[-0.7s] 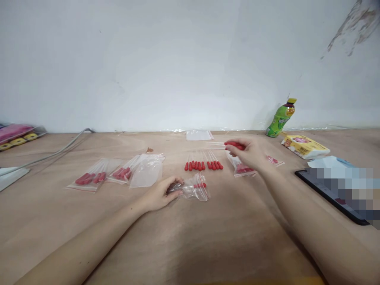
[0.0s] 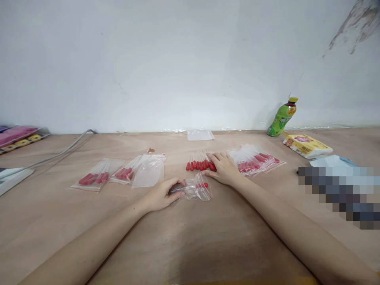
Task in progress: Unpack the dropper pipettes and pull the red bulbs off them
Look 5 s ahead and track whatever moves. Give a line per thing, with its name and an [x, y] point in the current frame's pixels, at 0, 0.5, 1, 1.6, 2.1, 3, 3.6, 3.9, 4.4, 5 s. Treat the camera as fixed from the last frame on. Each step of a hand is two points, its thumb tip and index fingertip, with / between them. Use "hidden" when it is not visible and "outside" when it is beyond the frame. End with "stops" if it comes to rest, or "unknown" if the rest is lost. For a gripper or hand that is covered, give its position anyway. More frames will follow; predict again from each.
clear zip bag: [195, 188] [192, 191] [192, 193] [186, 196] [179, 194] [151, 167] [151, 167] [145, 163] [143, 168] [143, 168]
clear zip bag: [127, 171] [127, 171] [127, 171] [127, 171] [127, 171] [161, 182] [188, 190] [191, 191] [182, 181] [180, 182]
red-bulb dropper pipette: [201, 185] [199, 187] [223, 159] [209, 164] hidden hidden hidden hidden hidden hidden
left hand: [184, 193]/[187, 186] [182, 195]/[186, 185] [180, 206]/[193, 194] [179, 180]/[177, 180] [172, 178]/[167, 180] unknown
right hand: [204, 170]/[207, 155] [205, 189]/[203, 187] [231, 157]/[232, 156] [200, 164]/[208, 171] [202, 174]/[207, 181] [198, 183]/[201, 186] [193, 189]/[192, 180] stops

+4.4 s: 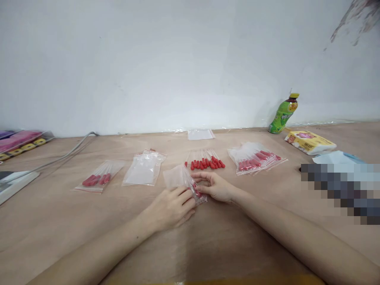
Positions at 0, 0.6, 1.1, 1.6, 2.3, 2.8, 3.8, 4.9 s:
clear zip bag: [182, 181] [180, 182] [180, 182] [180, 184] [181, 184] [182, 188] [180, 185] [185, 189]
left hand: [195, 212]/[191, 208] [188, 187]/[187, 194] [189, 188]/[188, 195] [189, 192]/[187, 196] [189, 194]/[188, 196] [191, 189]/[188, 193] [188, 188]/[185, 193] [176, 189]/[183, 183]
right hand: [193, 191]/[190, 177] [195, 189]/[192, 178] [195, 185]/[191, 185] [195, 186]/[195, 188] [196, 185]/[195, 188] [195, 186]/[195, 188] [192, 188]/[193, 190] [198, 190]/[195, 192]

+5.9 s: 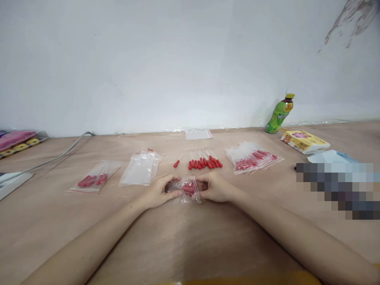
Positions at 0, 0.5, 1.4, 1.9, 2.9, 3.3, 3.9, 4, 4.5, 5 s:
red-bulb dropper pipette: [178, 162] [178, 162] [178, 162] [181, 162] [186, 164] [186, 164] [186, 164] [186, 164] [186, 164] hidden
bunch of red-bulb droppers: hidden [192, 185] [221, 139] [206, 159] [209, 159] hidden hidden hidden hidden hidden
bunch of red-bulb droppers: hidden hidden [191, 188] [191, 188] [192, 186] [194, 187] [201, 179] [208, 174] [210, 141] [190, 160]
left hand: [181, 192]/[181, 181] [182, 190]/[181, 182] [178, 179]/[179, 173] [178, 174]/[182, 166] [181, 189]/[186, 180] [181, 190]/[177, 189] [181, 189]/[181, 187] [180, 189]/[181, 187] [179, 192]/[192, 183] [174, 194]/[188, 188]
right hand: [193, 197]/[193, 191] [193, 186]/[191, 183] [224, 142]/[224, 137] [208, 162]/[201, 160] [196, 199]/[195, 185] [201, 194]/[197, 187] [204, 184]/[201, 178] [211, 175]/[207, 172] [209, 143]/[208, 141] [190, 161]/[191, 164]

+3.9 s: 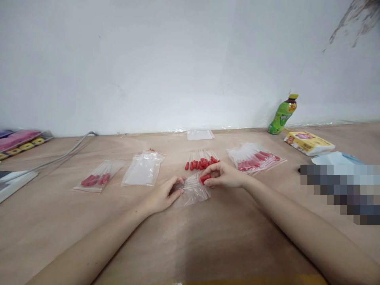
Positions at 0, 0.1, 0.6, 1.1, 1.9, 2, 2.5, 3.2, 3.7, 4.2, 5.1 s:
clear zip bag: [193, 190] [193, 189] [190, 193] [186, 196] [181, 196] [181, 196] [181, 196] [182, 201] [143, 167] stops
clear zip bag: [98, 177] [98, 177] [98, 177] [98, 177] [98, 177] [98, 177] [98, 177] [98, 177] [98, 177] [100, 176] [187, 182]
bunch of red-bulb droppers: [202, 180] [209, 174] [211, 141] [192, 160] [191, 162] [192, 162] [191, 162] hidden hidden hidden hidden
bunch of red-bulb droppers: [97, 180] [97, 180] [97, 180] [97, 180] [97, 180] [97, 180] [97, 180] [97, 180] [97, 180] [99, 179] [193, 184]
left hand: [183, 190]/[182, 188] [182, 190]/[182, 187] [181, 193]/[194, 183] [176, 194]/[189, 188] [178, 160]/[177, 156] [181, 161]/[180, 158] [180, 164]/[179, 165] [183, 188]/[180, 184] [134, 159]/[124, 157] [116, 169]/[101, 173] [175, 178]/[174, 169]
right hand: [206, 185]/[203, 179] [213, 176]/[209, 173] [211, 143]/[210, 141] [192, 162]/[192, 164] [194, 164]/[197, 165] [198, 165]/[201, 167] [197, 176]/[205, 183] [199, 182]/[205, 182] [200, 182]/[203, 183] [200, 183]/[202, 184] [198, 180]/[200, 184]

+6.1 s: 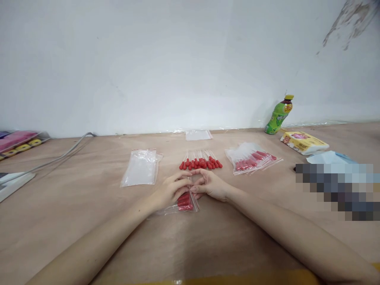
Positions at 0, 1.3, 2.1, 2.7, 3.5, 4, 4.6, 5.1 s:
clear zip bag: [180, 199] [177, 203] [188, 192] [187, 191] [190, 190] [184, 194] stops
bunch of red-bulb droppers: [183, 201] [184, 200] [188, 194] [187, 192] [201, 183] [218, 150] [181, 169] [174, 164]
left hand: [187, 187]/[194, 186] [181, 186]/[187, 190] [186, 206]/[190, 180] [185, 203]/[189, 183] [186, 205]/[190, 180] [184, 182]/[184, 169] [184, 163]/[187, 166] [183, 161]/[179, 160]
right hand: [190, 190]/[190, 175] [195, 190]/[195, 185] [195, 198]/[190, 190] [193, 199]/[190, 193] [204, 187]/[202, 181] [219, 150]/[220, 148] [194, 182]/[189, 173] [200, 176]/[198, 178]

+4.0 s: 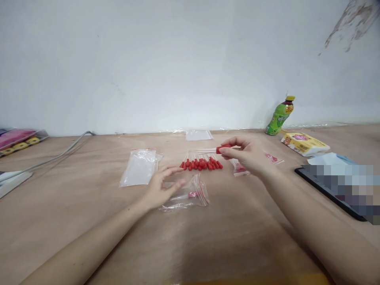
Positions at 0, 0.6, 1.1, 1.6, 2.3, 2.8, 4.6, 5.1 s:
clear zip bag: [186, 195] [186, 195] [186, 195] [186, 195] [190, 194] [191, 196] [169, 195] [143, 169]
bunch of red-bulb droppers: [220, 150] [181, 169] [174, 164] stops
red-bulb dropper pipette: [191, 196] [191, 196] [191, 196] [191, 196] [196, 191] [224, 156] hidden hidden
left hand: [184, 183]/[184, 170] [184, 164]/[187, 166] [183, 161]/[179, 161] [176, 161]/[172, 163] [182, 205]/[189, 183] [182, 213]/[189, 188] [176, 176]/[169, 177] [141, 162]/[141, 153]
right hand: [220, 150]/[221, 148] [195, 183]/[189, 173] [200, 177]/[198, 179] [203, 177]/[200, 179] [198, 199]/[197, 197] [227, 154]/[231, 150] [199, 195]/[196, 191] [239, 157]/[242, 153]

